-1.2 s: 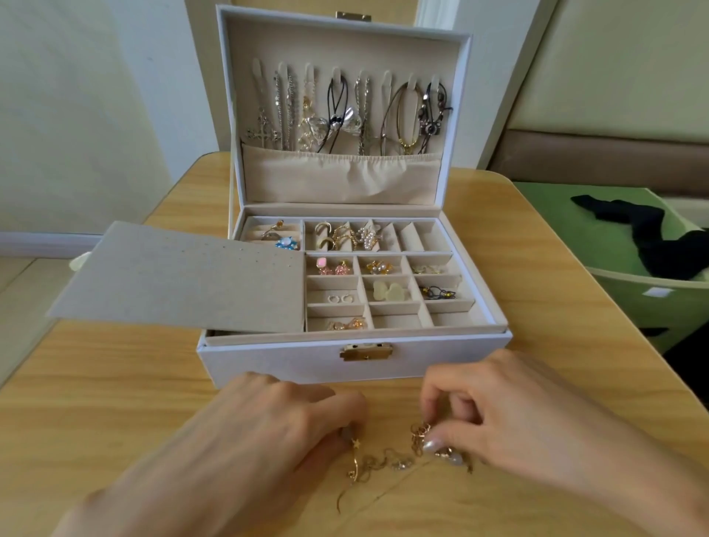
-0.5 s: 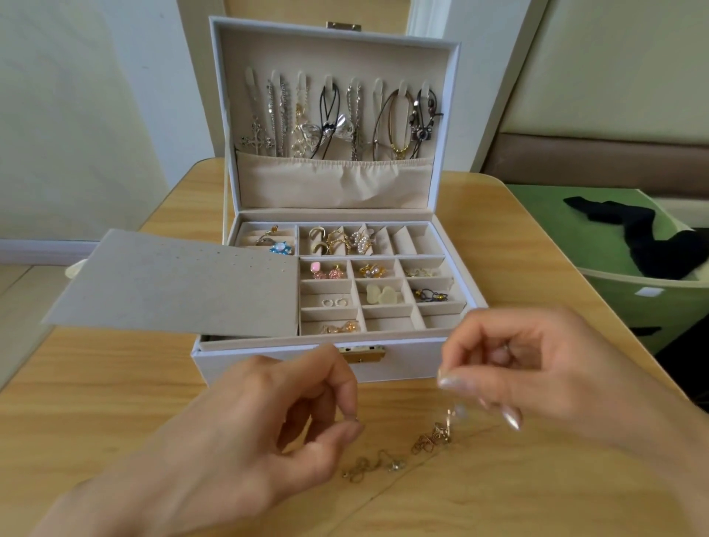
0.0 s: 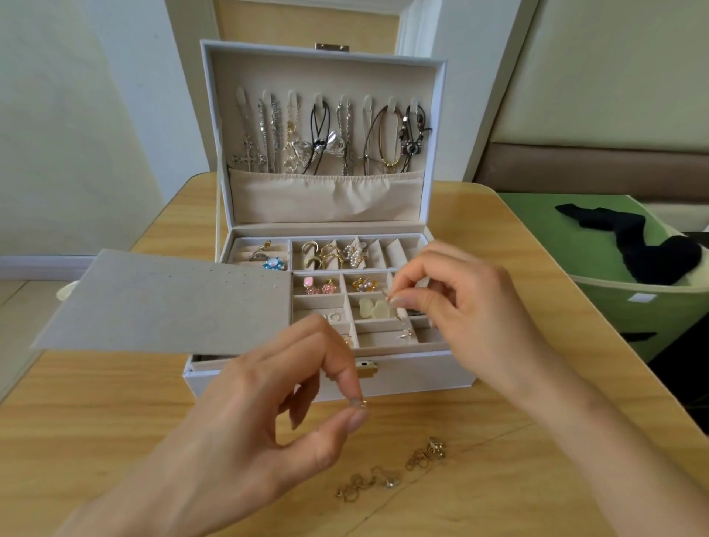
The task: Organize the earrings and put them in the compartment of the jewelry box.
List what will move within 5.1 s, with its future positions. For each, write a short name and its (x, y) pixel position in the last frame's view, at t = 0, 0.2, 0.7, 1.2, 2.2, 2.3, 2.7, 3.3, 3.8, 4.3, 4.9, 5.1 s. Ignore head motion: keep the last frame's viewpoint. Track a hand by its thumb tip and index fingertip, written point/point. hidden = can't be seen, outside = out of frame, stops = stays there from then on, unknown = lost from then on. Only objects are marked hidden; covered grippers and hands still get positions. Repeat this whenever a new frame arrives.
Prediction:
gold drop earring with pale bead: (359, 404) (361, 400) (384, 307) (394, 317) (374, 340) (374, 340) (374, 340) (374, 340) (374, 340) (374, 340) hidden hidden
gold drop earring with pale bead: (401, 324) (402, 327) (397, 333) (393, 338) (393, 338) (393, 338) (393, 338) (393, 338) (393, 338) (393, 338) hidden hidden
gold openwork flower earring: (367, 484) (367, 484) (367, 484) (367, 484) (367, 484) (367, 484) (389, 491) (435, 319) (431, 327) (428, 333) hidden hidden
gold openwork flower earring: (427, 454) (427, 454) (427, 454) (427, 454) (427, 454) (427, 454) (424, 466) (457, 306) (455, 331) (447, 332) hidden hidden
gray compartment cover flap: (172, 304) (172, 304) (172, 304) (172, 304) (172, 304) (172, 304) (172, 304) (172, 304) (172, 304) (178, 306) (380, 311) (380, 308)
left hand: (370, 429)/(360, 413) (369, 426)/(359, 404) (398, 309)/(391, 301) (387, 316)/(388, 308) (391, 521)/(363, 473) (400, 531)/(377, 477) (395, 513)/(372, 495) (444, 304)/(438, 301) (433, 316)/(430, 311) (249, 408)/(237, 367) (361, 408)/(325, 365) (362, 409)/(337, 360)
right hand: (389, 296)/(392, 302) (384, 302)/(384, 313) (384, 295)/(370, 266) (390, 311)/(393, 305) (424, 478)/(413, 441) (420, 476)/(414, 430) (418, 446)/(435, 459) (454, 300)/(461, 303) (445, 316)/(448, 322) (491, 298)/(470, 276) (519, 286)/(461, 278) (470, 317)/(453, 290)

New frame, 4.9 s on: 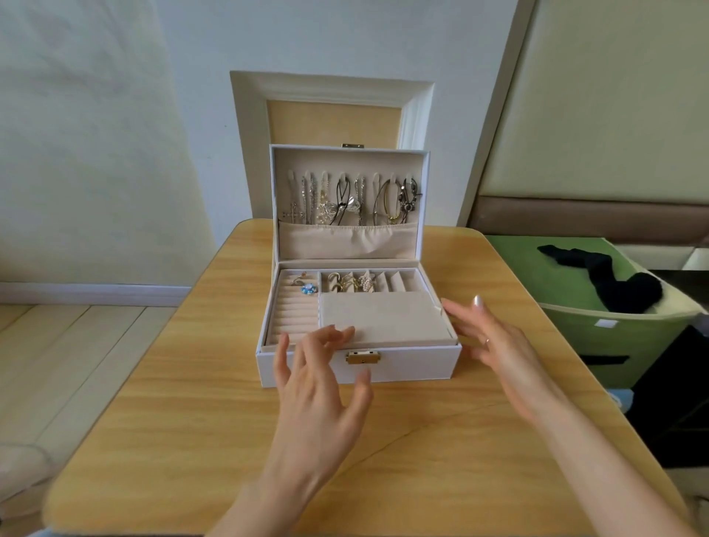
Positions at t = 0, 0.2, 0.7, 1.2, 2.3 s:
white jewelry box: (354, 299) (354, 299) (354, 299) (360, 312) (368, 230)
left hand: (368, 370)/(347, 345) (369, 374)/(354, 344) (255, 204)/(256, 211) (231, 236)/(288, 243) (321, 236)/(313, 244)
right hand: (472, 301)/(439, 297) (445, 324)/(434, 306) (448, 208)/(442, 215) (476, 228)/(434, 241) (419, 235)/(430, 213)

